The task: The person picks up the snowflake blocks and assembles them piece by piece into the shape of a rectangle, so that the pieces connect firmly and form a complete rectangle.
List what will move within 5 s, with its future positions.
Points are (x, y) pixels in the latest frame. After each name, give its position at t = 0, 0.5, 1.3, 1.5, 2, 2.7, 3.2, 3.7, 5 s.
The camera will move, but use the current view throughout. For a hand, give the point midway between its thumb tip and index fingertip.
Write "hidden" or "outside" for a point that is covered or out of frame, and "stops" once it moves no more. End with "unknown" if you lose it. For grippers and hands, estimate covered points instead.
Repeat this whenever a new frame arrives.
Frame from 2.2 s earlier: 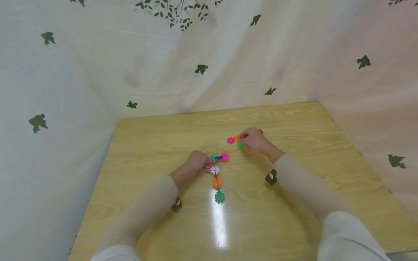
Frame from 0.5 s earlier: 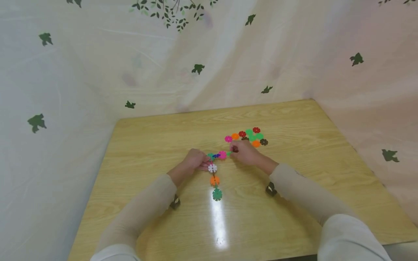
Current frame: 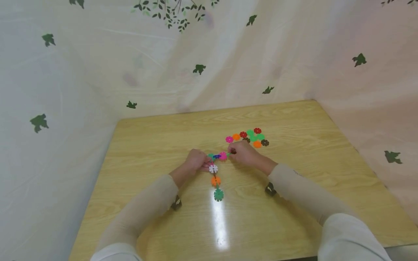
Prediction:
multicolored snowflake block assembly: (214, 169) (213, 169) (213, 169) (213, 169) (213, 170) (214, 170) (216, 182) (222, 201) (223, 192)
light green snowflake block: (229, 154) (229, 155) (229, 154) (229, 153) (228, 154) (228, 153) (224, 162) (222, 180) (213, 174)
brown snowflake block: (246, 140) (244, 144) (241, 149) (239, 151) (236, 152) (233, 151) (228, 160) (224, 174) (213, 169)
orange snowflake block: (257, 144) (257, 144) (257, 144) (257, 144) (257, 144) (257, 144) (257, 144) (254, 144) (218, 166)
left hand: (212, 161) (211, 161) (211, 161) (211, 161) (211, 162) (211, 161) (211, 177) (213, 208) (213, 167)
right hand: (230, 156) (240, 143) (247, 151) (240, 151) (236, 152) (233, 150) (259, 144) (258, 146) (221, 166)

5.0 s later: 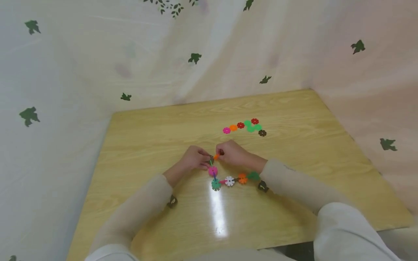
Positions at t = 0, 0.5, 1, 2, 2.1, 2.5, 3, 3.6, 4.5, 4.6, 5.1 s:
brown snowflake block: (263, 133) (263, 133) (261, 133) (238, 147) (233, 149) (221, 154) stops
pink snowflake block: (227, 130) (227, 130) (227, 130) (227, 130) (227, 130) (227, 130) (227, 130) (227, 130) (226, 142) (226, 145) (227, 150)
right hand: (219, 157) (218, 160) (265, 135) (240, 145) (234, 147) (222, 154) (221, 155) (218, 154) (228, 143) (227, 145) (228, 153)

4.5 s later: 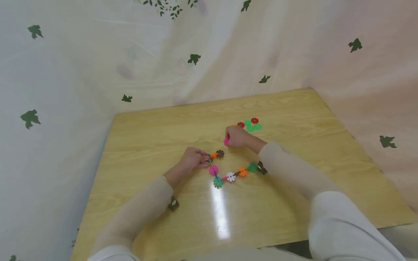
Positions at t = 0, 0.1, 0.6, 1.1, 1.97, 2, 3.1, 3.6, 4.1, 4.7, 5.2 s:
pink snowflake block: (227, 141) (226, 145) (228, 150) (226, 151) stops
orange snowflake block: (234, 127) (234, 127) (234, 127) (234, 127) (232, 132) (232, 132) (229, 148) stops
red snowflake block: (241, 125) (241, 125) (241, 125) (241, 125) hidden hidden hidden hidden hidden (239, 125) (235, 138)
right hand: (228, 143) (227, 145) (229, 152) (226, 153) (234, 134) (234, 135) (230, 148) (229, 148) (228, 147) (241, 124) (237, 136)

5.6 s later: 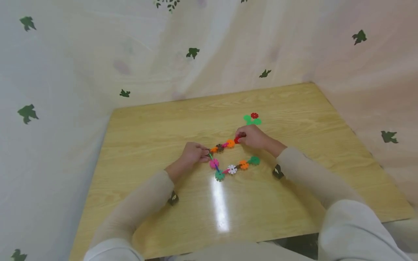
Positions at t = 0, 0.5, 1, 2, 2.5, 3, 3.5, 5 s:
light green snowflake block: (247, 118) (247, 118) (247, 118) (241, 136) stops
light green snowflake block: (250, 123) (250, 123) (250, 123) (250, 123) (250, 123) (250, 123) (250, 125) (246, 136)
right hand: (238, 140) (235, 142) (246, 120) (245, 136) (242, 135) (240, 135) (251, 124) (247, 136)

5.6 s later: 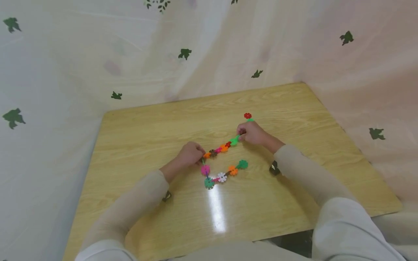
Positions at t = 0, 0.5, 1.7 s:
light green snowflake block: (204, 163) (199, 172) hidden
light green snowflake block: (238, 138) (232, 144) hidden
left hand: (204, 155) (220, 155) unknown

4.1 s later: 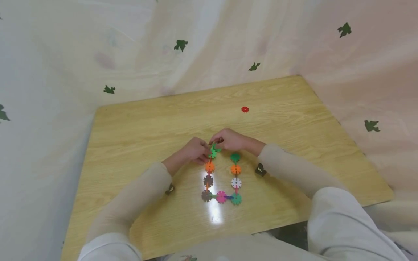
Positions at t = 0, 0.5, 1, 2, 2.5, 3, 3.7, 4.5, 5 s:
light green snowflake block: hidden (217, 147) (224, 156) (224, 156) (230, 151) (225, 152) (225, 150) stops

